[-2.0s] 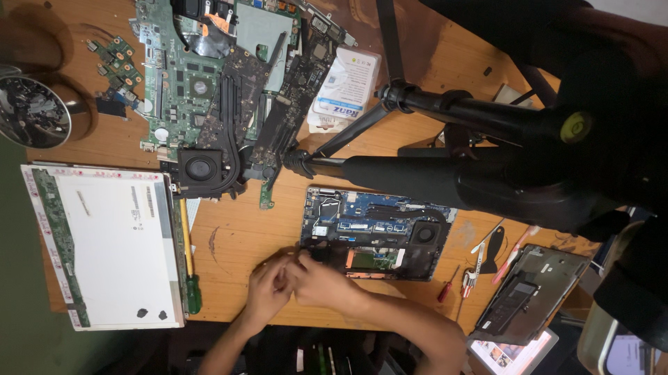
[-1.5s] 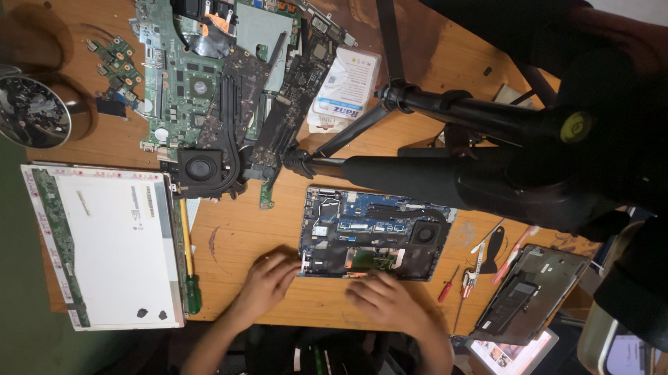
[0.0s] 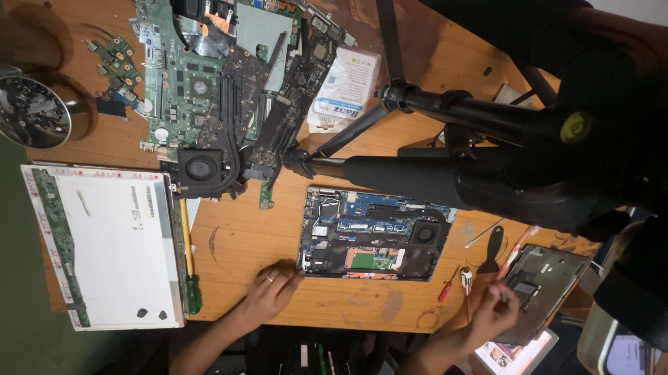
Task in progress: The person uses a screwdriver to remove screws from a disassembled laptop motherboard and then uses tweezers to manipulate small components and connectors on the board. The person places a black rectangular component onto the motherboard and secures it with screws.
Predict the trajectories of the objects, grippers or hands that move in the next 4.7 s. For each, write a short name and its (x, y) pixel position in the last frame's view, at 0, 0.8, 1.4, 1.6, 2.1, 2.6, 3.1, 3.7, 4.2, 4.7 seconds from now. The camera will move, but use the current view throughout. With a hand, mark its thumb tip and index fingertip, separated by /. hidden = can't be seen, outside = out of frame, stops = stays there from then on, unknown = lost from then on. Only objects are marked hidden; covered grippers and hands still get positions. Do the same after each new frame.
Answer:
metal tweezers: hidden (343, 290) (336, 281) stops
left hand: (296, 282)/(299, 271) (287, 283)/(288, 275) (295, 279)/(297, 269) (283, 282)/(299, 269) (289, 276)/(308, 267) stops
right hand: (493, 285)/(494, 283) (332, 291)/(339, 287) (330, 284)/(337, 281) stops

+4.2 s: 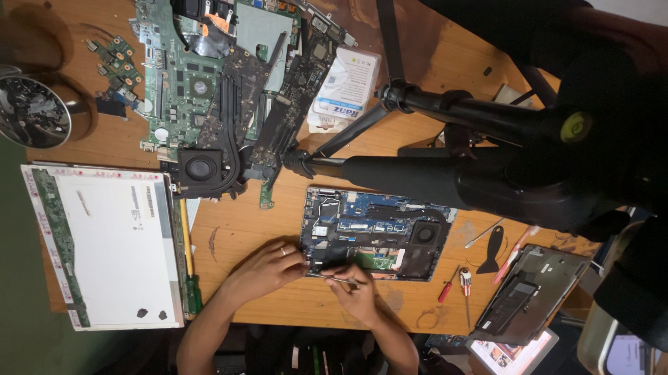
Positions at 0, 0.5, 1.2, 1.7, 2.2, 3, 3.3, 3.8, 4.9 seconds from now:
left hand: (295, 277)/(304, 273) (294, 276)/(302, 270) (291, 284)/(297, 276) (291, 289)/(299, 274) (297, 277)/(297, 269) (286, 288)/(299, 272) (288, 281)/(295, 271) (302, 271)/(299, 263) (306, 269)/(303, 267)

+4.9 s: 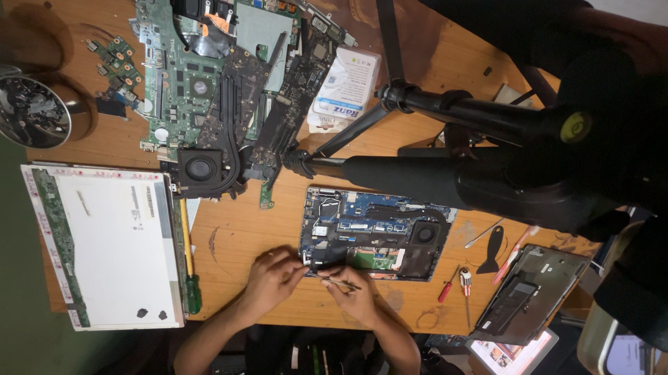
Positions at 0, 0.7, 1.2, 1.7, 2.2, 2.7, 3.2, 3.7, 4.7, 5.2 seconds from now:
left hand: (306, 269)/(303, 267) (296, 278)/(304, 269) (295, 274)/(302, 270) stops

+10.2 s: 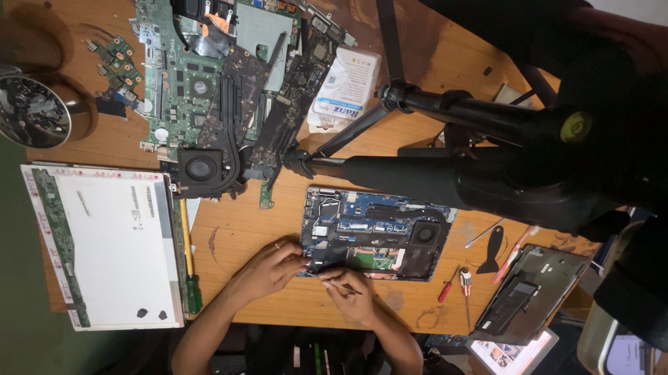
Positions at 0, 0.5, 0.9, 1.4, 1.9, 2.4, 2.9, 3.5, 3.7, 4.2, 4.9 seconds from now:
metal tweezers: (337, 285) (337, 285) (337, 285) (337, 285) (337, 285) (336, 285) (336, 288) (351, 298) (387, 306) (428, 300) (477, 292)
left hand: (304, 274)/(307, 263) (305, 273)/(306, 263) (304, 274)/(307, 263) (303, 275)/(306, 264) (304, 279)/(304, 268) (295, 273)/(307, 267) (299, 276)/(306, 267) (304, 279)/(304, 271) (306, 274)/(300, 266) (311, 291)/(304, 282) (372, 280)/(382, 273)
right hand: (325, 282)/(336, 284) (326, 283)/(337, 285) (324, 284)/(339, 285) (323, 284)/(338, 284) (324, 284)/(337, 285) (324, 284)/(335, 284) (327, 290)/(336, 287) (342, 297)/(353, 293) (372, 300)/(386, 299) (482, 301)/(499, 293) (493, 305)/(517, 313)

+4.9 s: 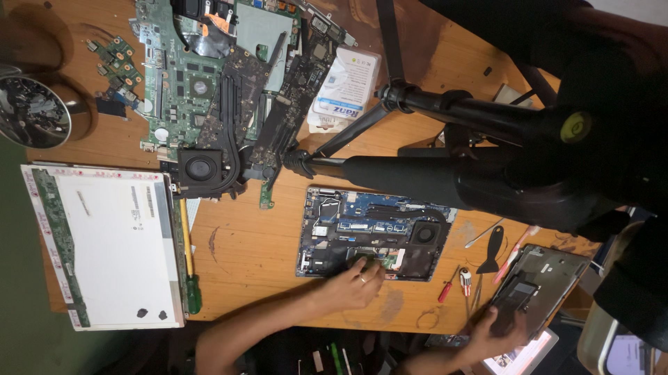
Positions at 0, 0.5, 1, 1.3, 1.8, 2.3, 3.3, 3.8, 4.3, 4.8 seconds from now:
black rectangular laptop battery: (509, 305) (509, 304) (510, 305) (511, 307) (517, 319) (394, 286) (372, 267) stops
left hand: (371, 280)/(381, 273) (369, 285)/(374, 275) (353, 282)/(358, 277) (358, 285)/(362, 274) (353, 278)/(360, 272) (359, 299)/(364, 258) (346, 270)/(355, 248) (347, 267)/(356, 250) (337, 266)/(355, 252) (340, 263)/(353, 246)
right hand: (492, 305)/(517, 313) (489, 301)/(531, 309) (485, 302)/(531, 309) (484, 302)/(531, 312) (497, 314)/(541, 317) (402, 302)/(422, 279) (380, 287)/(383, 260) (379, 289)/(384, 264) (379, 290)/(384, 266) (398, 281)/(400, 260)

